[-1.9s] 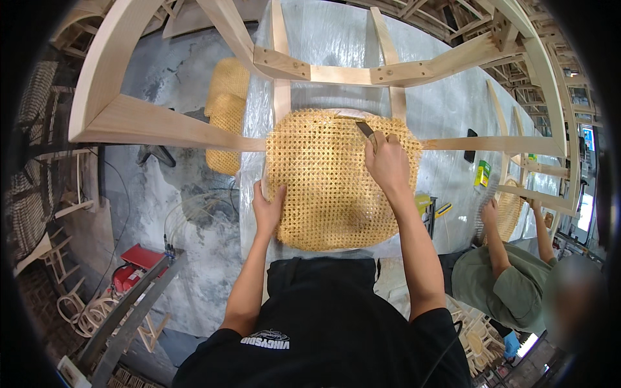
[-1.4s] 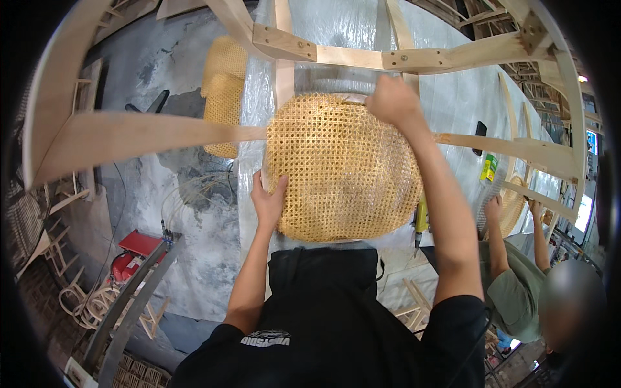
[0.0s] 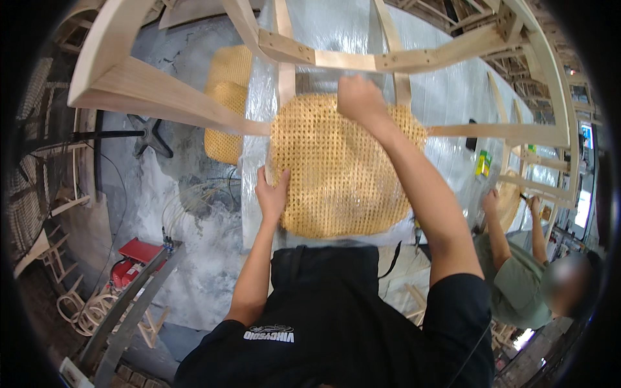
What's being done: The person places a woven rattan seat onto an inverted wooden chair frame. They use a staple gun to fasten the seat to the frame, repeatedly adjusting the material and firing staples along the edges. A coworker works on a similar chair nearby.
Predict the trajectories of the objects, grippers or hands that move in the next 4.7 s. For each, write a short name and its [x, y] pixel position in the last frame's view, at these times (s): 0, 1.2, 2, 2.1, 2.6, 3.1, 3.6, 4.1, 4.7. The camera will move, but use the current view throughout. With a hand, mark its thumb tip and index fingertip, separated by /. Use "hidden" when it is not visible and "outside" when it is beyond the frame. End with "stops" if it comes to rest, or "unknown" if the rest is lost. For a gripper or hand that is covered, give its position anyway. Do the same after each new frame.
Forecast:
yellow-green pneumatic staple gun: [418, 231] [418, 231] [418, 231] [418, 231] [418, 231] [418, 231] [418, 231] [418, 231] [433, 210]
left hand: [287, 168]/[274, 163] [283, 162]/[268, 157] [283, 208]/[268, 207] [289, 216]/[278, 220] [294, 218]/[286, 223] [296, 218]/[290, 214] stops
right hand: [344, 96]/[345, 95] [414, 199]/[427, 191] [385, 214]/[397, 205] [380, 214]/[390, 205] [376, 217]/[378, 210] [372, 218]/[374, 211] [371, 219]/[374, 212] [370, 219]/[373, 212] [412, 206]/[422, 202]

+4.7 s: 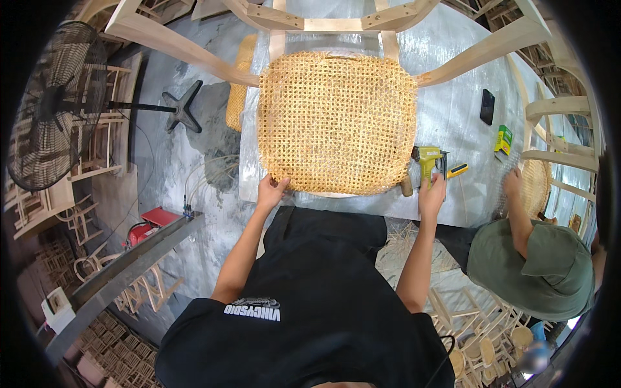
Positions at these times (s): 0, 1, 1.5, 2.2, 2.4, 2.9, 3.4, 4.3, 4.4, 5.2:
yellow-green pneumatic staple gun: [430, 167] [393, 125] [363, 86] [359, 81] [355, 81] [351, 79] [347, 79] [408, 146] [426, 177] [426, 152]
left hand: [289, 176]/[285, 176] [294, 185]/[286, 194] [295, 189]/[291, 191] [295, 188]/[294, 183] [295, 189]/[293, 184] [295, 189]/[294, 185] [296, 187]/[293, 185] [296, 188]/[290, 192] [295, 187]/[291, 191] [286, 174]/[284, 176]
right hand: [419, 176]/[430, 173] [383, 111]/[386, 111] [354, 74]/[358, 75] [350, 72]/[352, 74] [347, 72]/[350, 74] [345, 71]/[345, 75] [340, 71]/[340, 73] [397, 137]/[400, 138] [415, 166]/[421, 163] [419, 160]/[427, 147]

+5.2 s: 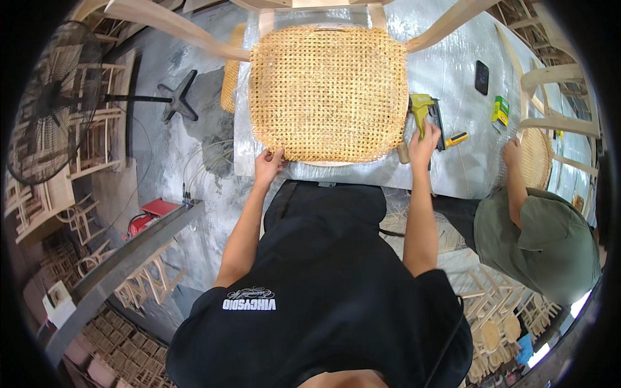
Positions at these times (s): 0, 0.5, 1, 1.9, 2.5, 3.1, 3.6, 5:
left hand: [283, 147]/[282, 149] [295, 145]/[287, 150] [297, 145]/[289, 147] [302, 139]/[329, 125] [317, 166]/[335, 143] [320, 160]/[329, 145] [322, 166]/[329, 147] [321, 167]/[323, 150]
right hand: [418, 128]/[425, 114] [372, 147]/[381, 151] [355, 152]/[359, 158] [355, 151]/[360, 160] [356, 151]/[360, 157] [344, 153]/[344, 162] [331, 151]/[332, 159] [403, 145]/[413, 137]

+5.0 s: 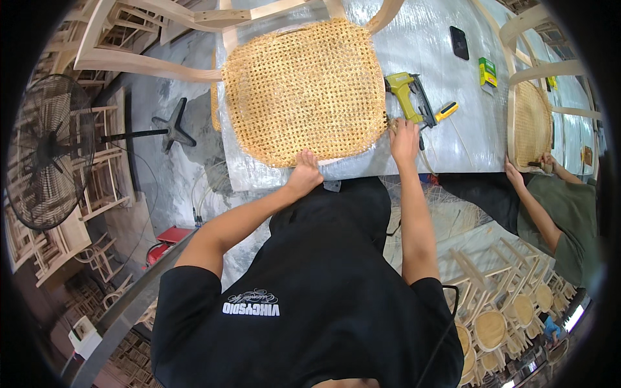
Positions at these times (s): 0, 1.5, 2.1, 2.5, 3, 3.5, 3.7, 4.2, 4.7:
woven rattan sheet: [305, 93] [305, 103] [301, 105] [302, 109] [305, 99] [303, 102] [301, 104] [304, 98] [304, 94]
wooden-handled chisel: [393, 126] [325, 174] [322, 169] [321, 170] [311, 174] [313, 172] [310, 170] [304, 175] [303, 172]
left hand: [313, 170]/[311, 153] [314, 173]/[318, 158] [244, 88]/[234, 89] [244, 92]/[238, 93] [247, 85]/[240, 89] stops
right hand: [390, 130]/[398, 119] [324, 180]/[333, 182] [319, 178]/[330, 182] [316, 177]/[326, 183] [313, 178]/[320, 182] [313, 176]/[322, 183] [310, 177]/[318, 185] [308, 176]/[316, 181] [306, 176]/[313, 182]

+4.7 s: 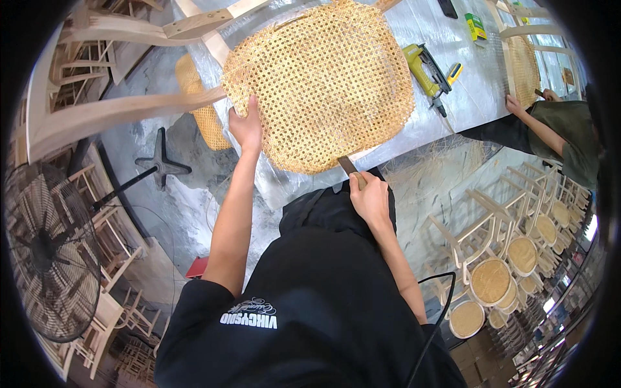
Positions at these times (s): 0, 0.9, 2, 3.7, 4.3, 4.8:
woven rattan sheet: [318, 87] [316, 102] [321, 87] [317, 97] [319, 89] [319, 89]
wooden-handled chisel: [353, 173] [347, 173] [373, 160] [340, 174] [350, 169] [348, 168]
right hand: [354, 175]/[358, 177] [341, 174]/[349, 183] [370, 166]/[379, 170] [338, 174]/[345, 183] [348, 171]/[355, 179] [348, 170]/[354, 178]

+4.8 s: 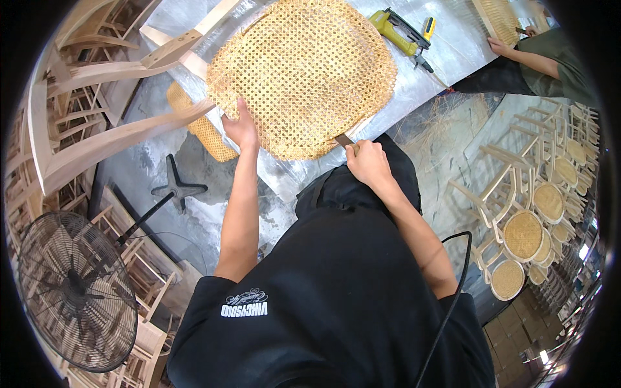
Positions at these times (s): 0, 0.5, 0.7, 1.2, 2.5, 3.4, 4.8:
wooden-handled chisel: [348, 145] [346, 147] [343, 147] [354, 131] [402, 65] stops
yellow-green pneumatic staple gun: [398, 33] [398, 33] [398, 33] [398, 33] [388, 29] [428, 127] [374, 134]
left hand: [239, 98]/[226, 105] [241, 97]/[227, 106] [240, 98]/[227, 106] [234, 101]/[221, 107] [322, 73]/[302, 65] [246, 110]/[242, 114] [249, 109]/[247, 115]
right hand: [348, 146]/[356, 153] [346, 148]/[355, 155] [341, 148]/[350, 155] [363, 129]/[365, 131] [373, 38]/[379, 20] [418, 131]/[418, 114] [369, 137]/[368, 124]

